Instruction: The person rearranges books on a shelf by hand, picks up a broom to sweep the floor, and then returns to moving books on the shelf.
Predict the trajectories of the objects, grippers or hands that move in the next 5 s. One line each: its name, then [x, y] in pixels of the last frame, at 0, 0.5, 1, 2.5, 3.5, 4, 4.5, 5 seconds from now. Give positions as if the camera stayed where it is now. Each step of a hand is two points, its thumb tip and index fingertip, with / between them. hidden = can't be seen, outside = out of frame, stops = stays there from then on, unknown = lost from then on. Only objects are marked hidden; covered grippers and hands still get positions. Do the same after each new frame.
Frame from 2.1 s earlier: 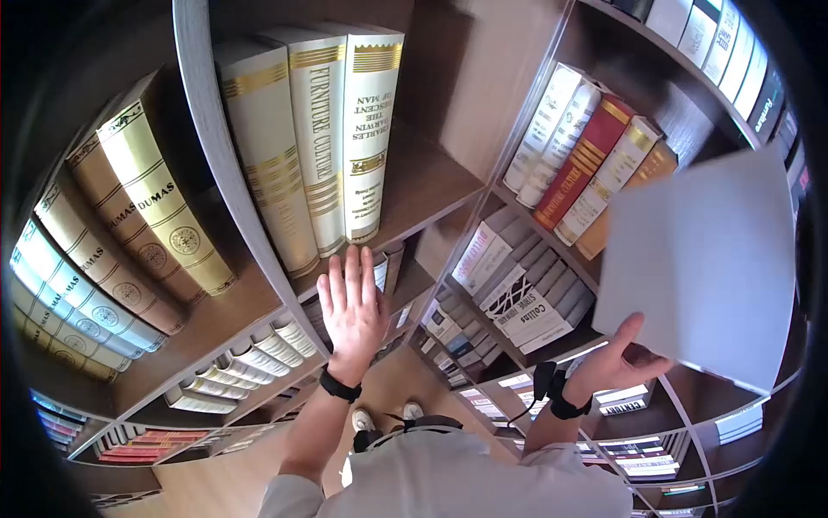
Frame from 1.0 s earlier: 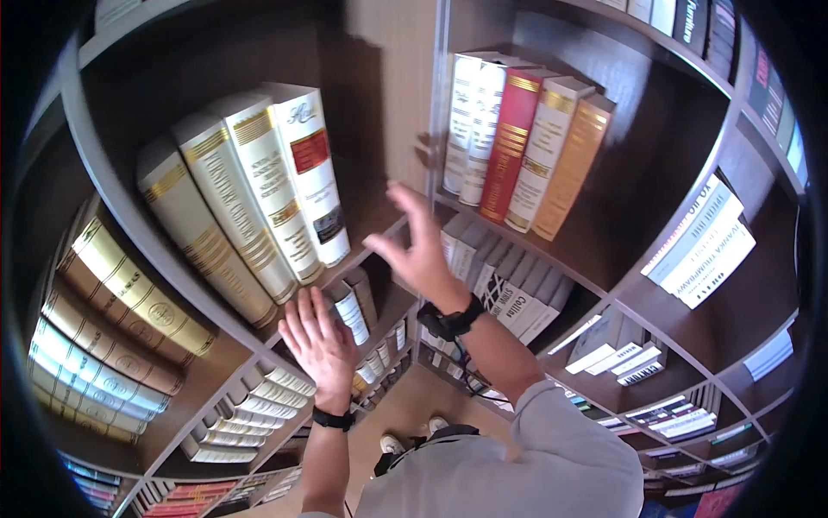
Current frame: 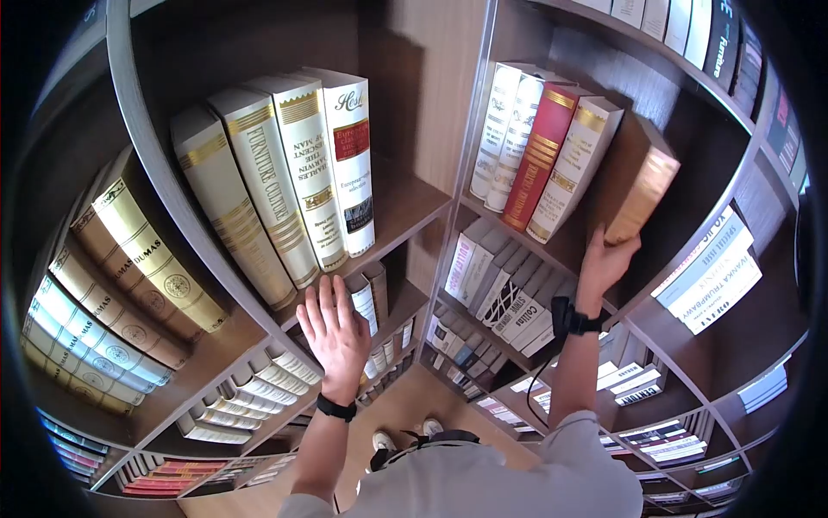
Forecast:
tan-orange book with gold lettering: [635, 179] [531, 172] [383, 153] [350, 185] hidden hidden hidden hidden
red broom: hidden hidden hidden hidden outside outside [147, 448] [152, 447]
left hand: [352, 317]/[336, 278] [352, 318]/[336, 278] [351, 322]/[336, 280] [334, 403]/[307, 374] outside outside outside outside
right hand: [597, 226]/[631, 230] [508, 277]/[546, 250] [367, 208]/[380, 170] [462, 337]/[470, 322] [265, 513]/[259, 509] outside [165, 465]/[162, 456] [150, 431]/[152, 427]

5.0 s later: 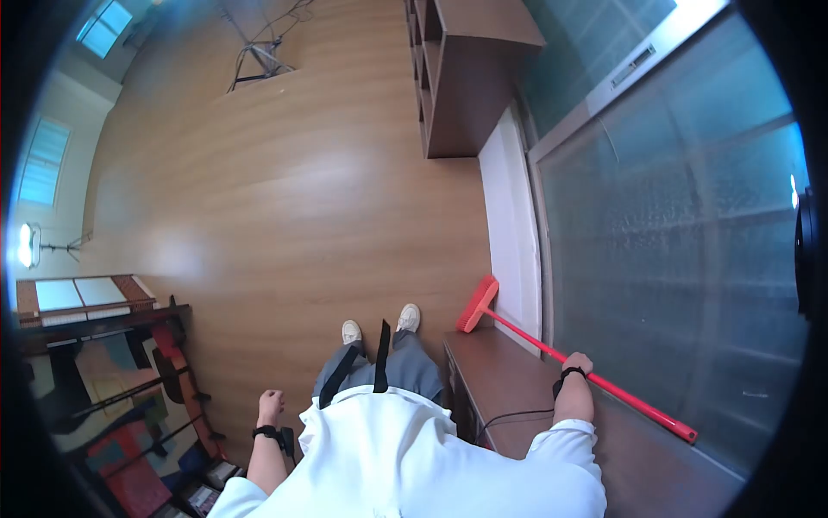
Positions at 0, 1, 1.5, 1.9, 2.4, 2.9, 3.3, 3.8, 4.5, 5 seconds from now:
red broom: [556, 355] [315, 328] [210, 389] [207, 380] [213, 417] [257, 488] outside [296, 517] [311, 517] outside
left hand: [280, 392]/[281, 394] [286, 443]/[288, 447] [352, 452]/[355, 452] [337, 444]/[344, 442] [354, 411]/[358, 407] [367, 472]/[368, 470] [371, 463]/[370, 460] [391, 494]/[390, 492] [434, 478]/[433, 474] [423, 491]/[423, 492]
right hand: [572, 360]/[574, 362] [390, 326]/[399, 320] [251, 350]/[256, 340] [222, 317]/[228, 301] [196, 353]/[193, 333] [234, 448]/[227, 434] [271, 493]/[264, 482] [274, 483]/[266, 472] [282, 490]/[272, 480] outside

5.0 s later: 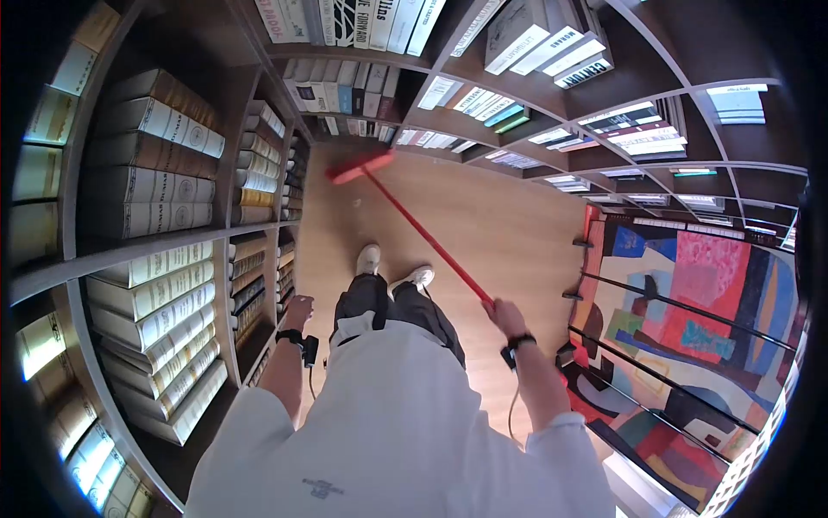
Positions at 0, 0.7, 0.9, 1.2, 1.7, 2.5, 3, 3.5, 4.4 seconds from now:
red broom: [432, 241] [466, 298] [476, 316] [456, 286] [460, 319] [480, 395] [563, 321] [545, 343] [552, 382]
left hand: [310, 302]/[310, 305] [304, 298]/[303, 303] [311, 275]/[310, 279] [318, 262]/[312, 271] [312, 277]/[309, 276] [395, 288]/[391, 287] [477, 271]/[471, 269] [494, 237]/[490, 239] [532, 277]/[527, 273]
right hand: [484, 301]/[494, 308] [494, 371]/[501, 375] [491, 395]/[497, 401] [467, 353]/[473, 358] [463, 377]/[465, 386] [460, 452]/[450, 462] [545, 368]/[537, 373] [527, 402]/[519, 404] [529, 409]/[516, 415]

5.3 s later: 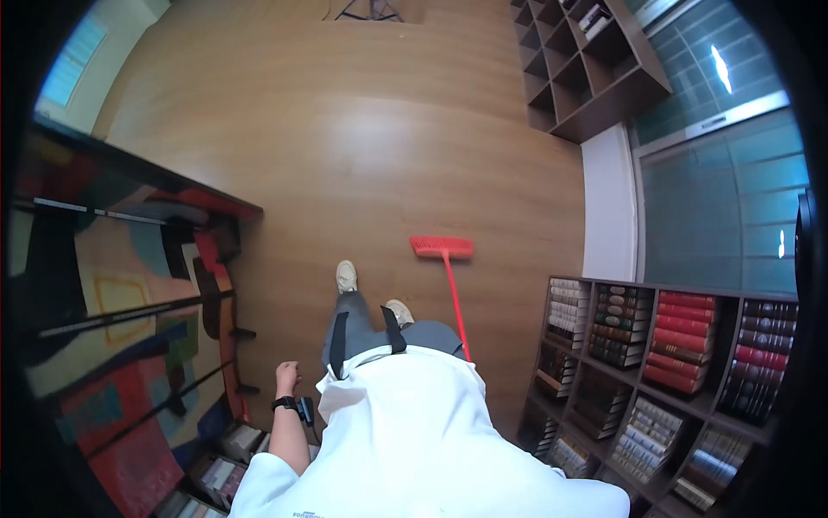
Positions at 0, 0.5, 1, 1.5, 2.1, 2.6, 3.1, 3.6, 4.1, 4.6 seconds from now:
red broom: [457, 308] [452, 312] [445, 392] [472, 414] [540, 318] [575, 204] [605, 184] [666, 229] [628, 242] [616, 238]
left hand: [296, 363]/[297, 365] [256, 299]/[255, 299] [276, 246]/[276, 249] [325, 198]/[323, 199] [519, 240]/[507, 232] [549, 146]/[542, 152] [598, 170]/[589, 168] [644, 203]/[633, 203] [609, 253]/[606, 253] [575, 249]/[572, 249]
right hand: [480, 422]/[484, 437] [446, 404]/[443, 424] [386, 424]/[366, 431] [465, 389]/[462, 390] [526, 294]/[523, 294] [537, 186]/[536, 184] [583, 188]/[581, 187] [659, 235]/[655, 237] [650, 252]/[639, 263] [656, 220]/[646, 230]

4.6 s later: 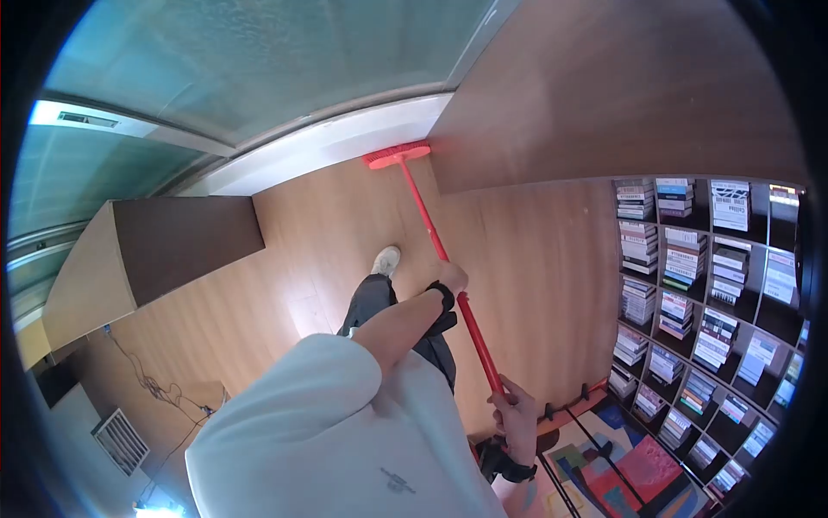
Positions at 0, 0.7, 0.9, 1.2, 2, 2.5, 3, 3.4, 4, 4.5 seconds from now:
red broom: [450, 275] [437, 293] [459, 309] [414, 280] [388, 278] [344, 273] [372, 267] [443, 286] [456, 324] [442, 317]
left hand: [463, 293]/[459, 287] [445, 309]/[441, 301] [457, 324]/[460, 321] [424, 296]/[420, 291] [401, 281]/[399, 279] [345, 256]/[345, 258] [380, 267]/[378, 266] [443, 289]/[441, 286] [439, 330]/[442, 326] [426, 288]/[420, 294]
right hand: [497, 396]/[501, 378] [483, 422]/[486, 406] [527, 444]/[524, 433] [519, 413]/[519, 406] [511, 367]/[501, 380] [463, 317]/[453, 329] [497, 330]/[485, 340] [516, 421]/[517, 427] [519, 463]/[505, 468] [492, 435]/[485, 441]

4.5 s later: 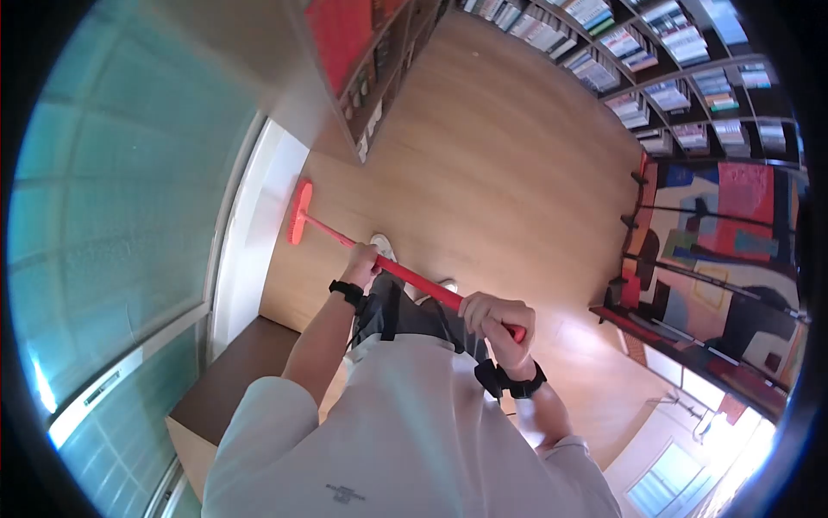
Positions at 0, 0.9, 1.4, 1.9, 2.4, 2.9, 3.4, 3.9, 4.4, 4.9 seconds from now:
red broom: [382, 262] [490, 324] [564, 352] [522, 258] [594, 281] [623, 214] [621, 134] [642, 124] [625, 94] [680, 136]
left hand: [381, 247]/[380, 256] [461, 290]/[458, 297] [537, 342]/[532, 347] [491, 237]/[489, 240] [563, 278]/[560, 279] [577, 206]/[587, 200] [589, 154]/[586, 150] [621, 162]/[618, 158] [596, 120]/[591, 116] [648, 158]/[645, 147]
right hand: [487, 327]/[490, 337] [557, 398]/[558, 400] [611, 451]/[605, 455] [600, 348]/[594, 353] [666, 368]/[659, 376] [668, 271]/[668, 279] [689, 179]/[688, 188] [726, 152]/[723, 167] [691, 120]/[689, 125] [732, 170]/[736, 178]

